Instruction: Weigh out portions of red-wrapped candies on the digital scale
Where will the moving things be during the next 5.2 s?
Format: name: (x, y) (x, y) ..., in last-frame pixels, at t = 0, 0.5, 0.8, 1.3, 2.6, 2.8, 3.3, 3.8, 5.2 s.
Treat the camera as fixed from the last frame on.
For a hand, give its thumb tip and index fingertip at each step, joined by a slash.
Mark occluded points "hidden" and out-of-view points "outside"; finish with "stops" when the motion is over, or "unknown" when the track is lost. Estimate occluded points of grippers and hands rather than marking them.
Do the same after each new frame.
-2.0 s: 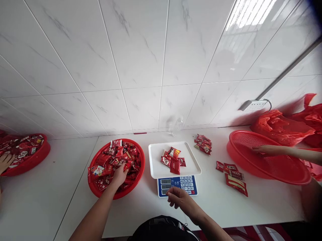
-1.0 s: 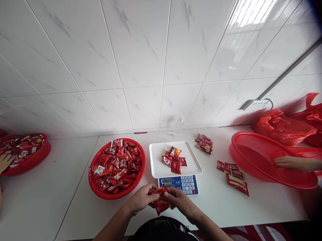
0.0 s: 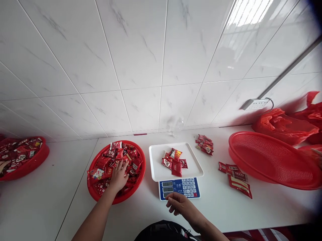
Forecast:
bunch of long red snack packets: (236, 178) (236, 178) (236, 178) (236, 178) (242, 162) (275, 151) hidden hidden hidden
left hand: (129, 175)/(129, 163) (124, 174)/(128, 167) (124, 170)/(122, 167) (126, 176)/(125, 174) (162, 176)/(158, 174) (162, 175)/(159, 173) (158, 178)/(154, 177) (133, 184)/(129, 171) (157, 193)/(156, 184)
right hand: (167, 198)/(166, 201) (172, 198)/(171, 200) (179, 188)/(177, 189) (190, 166)/(189, 161) (235, 165)/(232, 161) (265, 153)/(268, 148) (248, 160)/(246, 155) (215, 171)/(211, 165) (167, 205)/(160, 189)

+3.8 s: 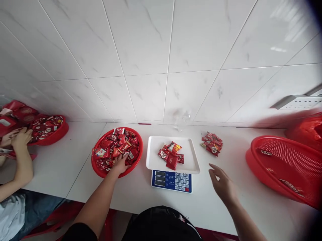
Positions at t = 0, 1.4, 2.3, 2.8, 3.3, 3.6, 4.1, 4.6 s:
large red packet with barcode: hidden (147, 190) (151, 184) (152, 185) (143, 178) stops
left hand: (129, 166)/(127, 155) (142, 178)/(144, 170) (143, 171)/(152, 174) (145, 173)/(147, 173) (143, 174)/(143, 173) stops
right hand: (211, 171)/(209, 164) (147, 189)/(147, 175) (151, 186)/(152, 178) (155, 184)/(156, 180) (165, 167)/(167, 159) (171, 161)/(177, 150) (179, 157)/(182, 150) (175, 152)/(180, 144)

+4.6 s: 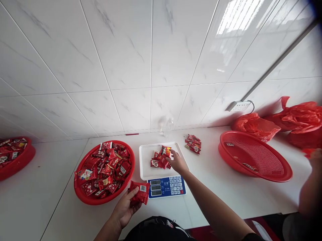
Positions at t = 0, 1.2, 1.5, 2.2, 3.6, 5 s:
bunch of red and yellow wrapped candies: (163, 158) (163, 155) (161, 157) (160, 152) (198, 168) (198, 168)
large red packet with barcode: (140, 192) (139, 192) (139, 193) (140, 193) (143, 193) (147, 189)
left hand: (139, 188)/(137, 188) (139, 187)/(137, 187) (139, 188)/(137, 189) (139, 188)/(138, 189) (143, 188)/(142, 188) (147, 184)/(145, 185)
right hand: (167, 157)/(169, 150) (163, 155)/(160, 149) (155, 157)/(154, 148) (159, 154)/(157, 154) (172, 166)/(165, 161) (189, 157)/(187, 155)

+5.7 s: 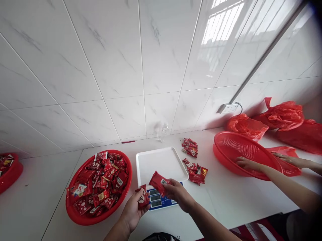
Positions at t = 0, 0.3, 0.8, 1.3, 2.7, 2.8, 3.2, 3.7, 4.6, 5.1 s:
large red packet with barcode: (159, 183) (162, 163) stops
small red and white candy: hidden (141, 197) (156, 201) (166, 173) stops
dark red candy with white lettering: (142, 197) (142, 201) (140, 202) (155, 208) (157, 174) stops
left hand: (144, 188)/(145, 188) (144, 196)/(144, 195) (142, 203)/(143, 199) (157, 211)/(154, 206) (114, 183)/(114, 183) (114, 182)/(114, 184) (115, 180)/(116, 181) (126, 181)/(123, 184) (124, 178)/(122, 181) unknown
right hand: (163, 182)/(164, 182) (160, 178)/(163, 173) (154, 191)/(155, 195) (156, 207)/(156, 204) (158, 198)/(156, 195) (158, 199)/(156, 195) (160, 200)/(158, 196) (161, 202)/(159, 199) stops

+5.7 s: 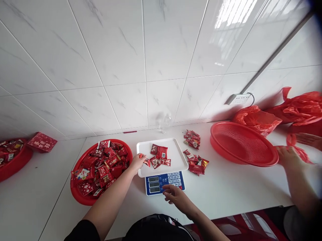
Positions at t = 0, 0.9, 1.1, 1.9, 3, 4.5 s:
small dark red candy: (146, 162) (150, 156) stops
small bright red candy: hidden (157, 190) (155, 188) (160, 159) (160, 159) hidden
left hand: (149, 155)/(147, 158) (160, 196)/(158, 178) (159, 195)/(155, 177) (157, 201)/(155, 190) (119, 171)/(117, 164) (127, 176)/(127, 175)
right hand: (163, 192)/(161, 189) (156, 191)/(154, 186) (156, 184)/(157, 186) (154, 206)/(149, 197) (155, 197)/(151, 191) (149, 164)/(148, 155)

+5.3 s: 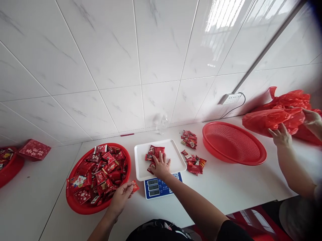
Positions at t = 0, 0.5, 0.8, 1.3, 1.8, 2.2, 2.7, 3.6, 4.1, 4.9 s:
large red packet with barcode: (159, 152) (159, 153) (163, 148) (224, 143) (225, 144) (225, 144) (225, 144) hidden hidden hidden
red wrapped candy: (151, 151) (151, 151) (151, 151) (151, 151) (151, 151) (149, 149) (169, 151) hidden hidden hidden
small dark red candy: (148, 158) (148, 158) (148, 158) (148, 158) (148, 158) (147, 156) (168, 154) hidden hidden hidden
small orange-red candy: (134, 187) (135, 193) (137, 195) (142, 194) (144, 191) (138, 193) (143, 193) (156, 157) stops
left hand: (134, 186)/(135, 183) (135, 192)/(136, 189) (138, 195)/(139, 192) (143, 192)/(143, 189) (144, 190)/(145, 188) (139, 193)/(141, 191) (144, 192)/(144, 191) (140, 171)/(142, 166) (116, 184)/(116, 169) (123, 176)/(116, 179)
right hand: (149, 168)/(152, 156) (159, 159)/(154, 158) (163, 148)/(161, 150) (228, 139)/(234, 136) (167, 163)/(163, 155) (143, 161)/(144, 150) (168, 148)/(167, 148) (174, 167)/(173, 160) (162, 190)/(159, 183) (161, 197)/(157, 190)

